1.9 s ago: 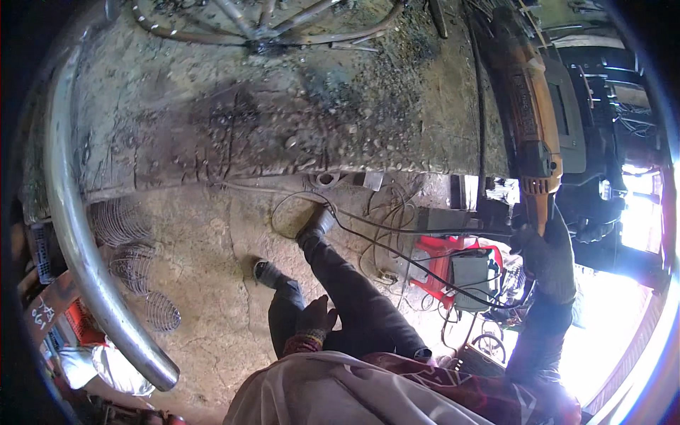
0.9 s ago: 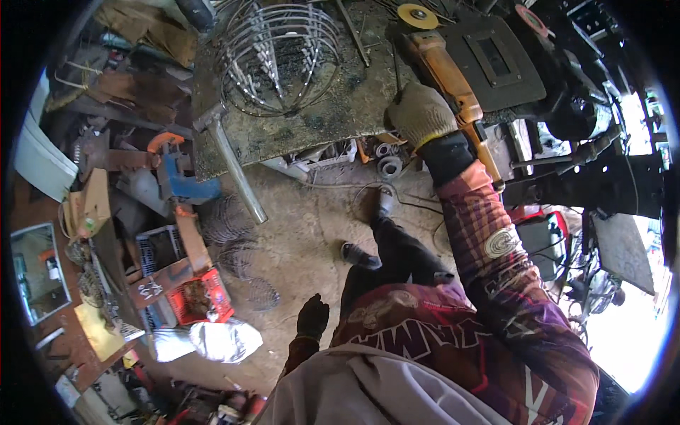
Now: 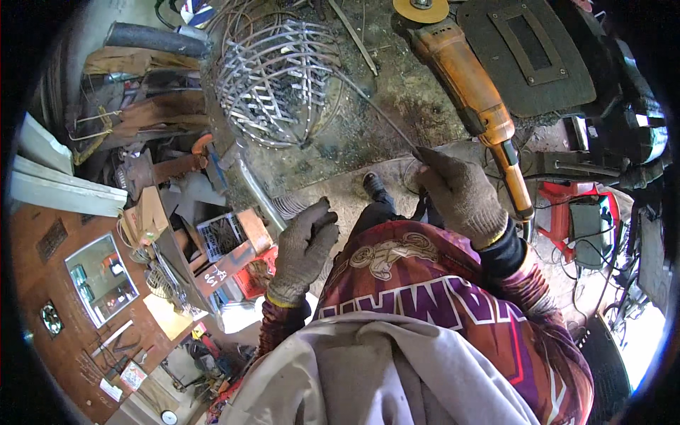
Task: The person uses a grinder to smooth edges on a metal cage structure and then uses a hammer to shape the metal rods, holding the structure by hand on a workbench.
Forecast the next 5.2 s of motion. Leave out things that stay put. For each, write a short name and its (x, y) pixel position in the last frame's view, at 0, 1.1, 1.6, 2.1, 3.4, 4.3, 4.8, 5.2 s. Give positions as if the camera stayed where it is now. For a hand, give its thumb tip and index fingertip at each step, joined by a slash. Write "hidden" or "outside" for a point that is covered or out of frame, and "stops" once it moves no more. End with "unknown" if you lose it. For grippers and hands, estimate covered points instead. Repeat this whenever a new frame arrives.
orange angle grinder: (473, 87) (473, 87) (473, 87) (473, 87) (473, 87) (497, 75) (480, 77) (473, 100)
steel hammer with pipe handle: (253, 186) (253, 186) (253, 186) (253, 186) (253, 186) (213, 86) (230, 65) (204, 96)
thin metal rod: (372, 104) (351, 101) (358, 102) (355, 100) (368, 61) (379, 99) stops
left hand: (328, 229)/(323, 206) (341, 218)/(337, 191) (360, 205)/(352, 171) (362, 207)/(356, 166) (284, 198)/(239, 176) (212, 113)/(208, 84) (218, 81)/(222, 59) (218, 130)/(217, 115)
right hand: (427, 172)/(422, 154) (372, 164)/(371, 151) (392, 156)/(387, 154) (395, 158)/(387, 156) (417, 143)/(423, 124) (515, 158)/(535, 151) (499, 176)/(499, 166) (462, 219)/(477, 203)

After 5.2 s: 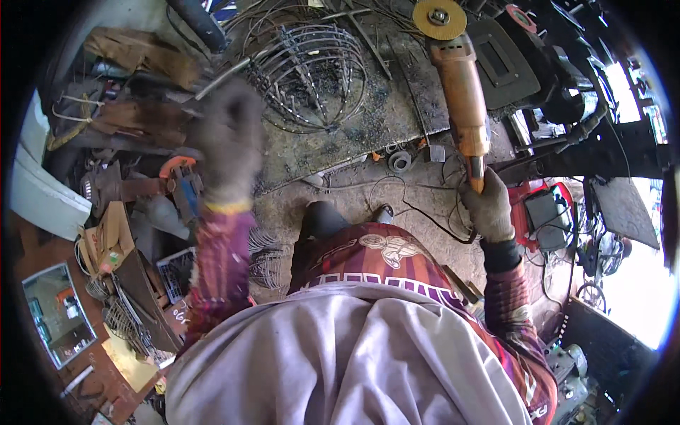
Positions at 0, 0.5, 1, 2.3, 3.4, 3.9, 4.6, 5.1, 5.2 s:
orange angle grinder: (462, 96) (335, 158) (306, 202) (288, 196) (288, 191) (283, 187) stops
left hand: (261, 97)/(257, 87) (346, 200)/(353, 172) (286, 243)/(315, 232) (278, 238)/(297, 214) (284, 240)/(301, 212) (276, 226)/(294, 203) (277, 227)/(297, 209) stops
right hand: (463, 188)/(470, 176) (339, 280)/(374, 249) (292, 300)/(324, 279) (270, 288)/(309, 269) (269, 285)/(308, 263) (270, 280)/(310, 257) (271, 282)/(312, 258) (268, 276)/(311, 258) (268, 274)/(308, 254)

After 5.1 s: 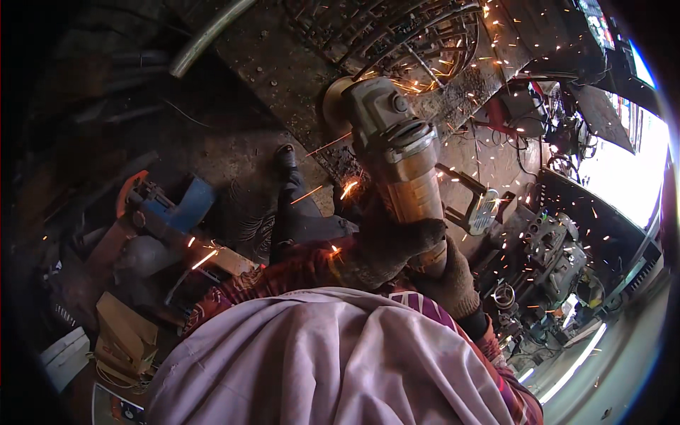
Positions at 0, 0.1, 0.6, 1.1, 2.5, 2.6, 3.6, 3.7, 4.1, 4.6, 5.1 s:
orange angle grinder: (402, 170) (399, 169) (498, 163) (505, 112) (529, 45) stops
steel hammer with pipe handle: (209, 32) (209, 32) (209, 32) (209, 32) outside outside (381, 127) (386, 114) (381, 112) (375, 118) (381, 113)
left hand: (440, 233)/(423, 186) (436, 231)/(421, 190) (510, 231)/(486, 152) (523, 160)/(496, 114) (225, 41)/(195, 31) (226, 41)/(197, 33) (249, 2)/outside (252, 2)/outside stops
right hand: (400, 274)/(425, 231) (401, 273)/(425, 229) (472, 258)/(462, 238) (467, 205)/(473, 193) (536, 104)/(559, 99) (534, 109)/(559, 102) (392, 149)/(405, 133) (393, 139)/(406, 125) (383, 146)/(400, 130) stops

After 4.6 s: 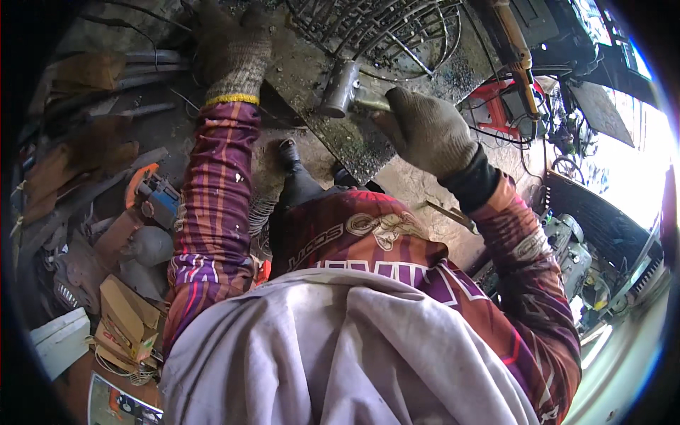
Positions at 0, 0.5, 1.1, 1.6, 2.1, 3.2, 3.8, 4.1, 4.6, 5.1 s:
steel hammer with pipe handle: (370, 103) (374, 98) (363, 125) (358, 127) (368, 96) (427, 178) (360, 96) (340, 139) (363, 96) (359, 96)
left hand: (263, 6)/(216, 3) (264, 5)/(216, 3) (266, 6)/(215, 4) (267, 2)/outside (266, 4)/outside (333, 71)/(329, 33) (243, 13)/(205, 22) (234, 18)/(202, 21) (234, 17)/(209, 20) (239, 14)/(209, 22)
right hand: (378, 121)/(394, 115) (377, 124)/(394, 113) (371, 141)/(390, 133) (370, 141)/(391, 130) (372, 127)/(388, 116) (428, 190)/(426, 183) (375, 115)/(391, 109) (370, 129)/(385, 121) (369, 124)/(388, 115) (367, 113)/(381, 114)

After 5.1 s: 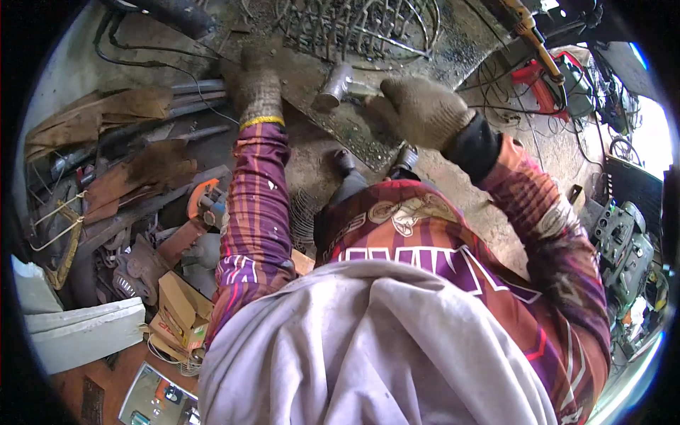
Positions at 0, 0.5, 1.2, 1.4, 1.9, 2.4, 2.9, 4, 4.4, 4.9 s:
steel hammer with pipe handle: (363, 90) (351, 98) (349, 137) (397, 136) (462, 135) (448, 127) (371, 83) (367, 126) (349, 128) (361, 83)
left hand: (246, 44)/(225, 55) (247, 46)/(226, 52) (247, 47)/(224, 57) (267, 47)/(225, 49) (335, 67)/(322, 21) (272, 68)/(222, 59) (267, 52)/(232, 59) (266, 57)/(228, 63) (260, 61)/(221, 64) (265, 56)/(225, 61)
right hand: (368, 103)/(388, 102) (360, 111)/(381, 108) (361, 151)/(383, 145) (406, 153)/(415, 150) (464, 147)/(459, 157) (455, 144)/(455, 134) (382, 100)/(397, 86) (380, 142)/(395, 126) (365, 132)/(386, 119) (368, 107)/(387, 93)

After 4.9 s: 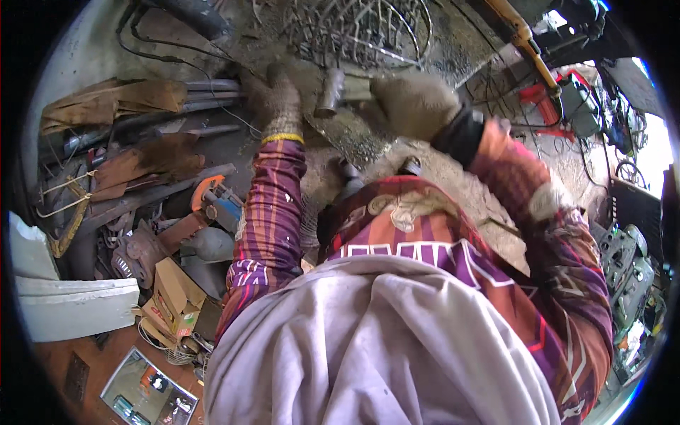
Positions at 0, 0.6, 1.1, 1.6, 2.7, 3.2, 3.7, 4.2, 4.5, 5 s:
steel hammer with pipe handle: (359, 90) (440, 136) (435, 131) (406, 136) (385, 135) (409, 133) (471, 143) (496, 115) (505, 104) (469, 77)
left hand: (276, 60)/(240, 62) (339, 79)/(307, 46) (305, 60)/(265, 40) (280, 46)/(250, 43) (287, 44)/(260, 39) (288, 48)/(261, 39) (340, 77)/(316, 52) (324, 75)/(298, 51) (294, 119)/(255, 121) (304, 118)/(282, 126)
right hand: (364, 113)/(383, 101) (440, 151)/(447, 145) (429, 148)/(430, 147) (408, 109)/(384, 112) (377, 102)/(365, 105) (402, 108)/(386, 115) (463, 130)/(448, 129) (490, 117)/(476, 116) (502, 107)/(486, 103) (492, 110)/(473, 88)

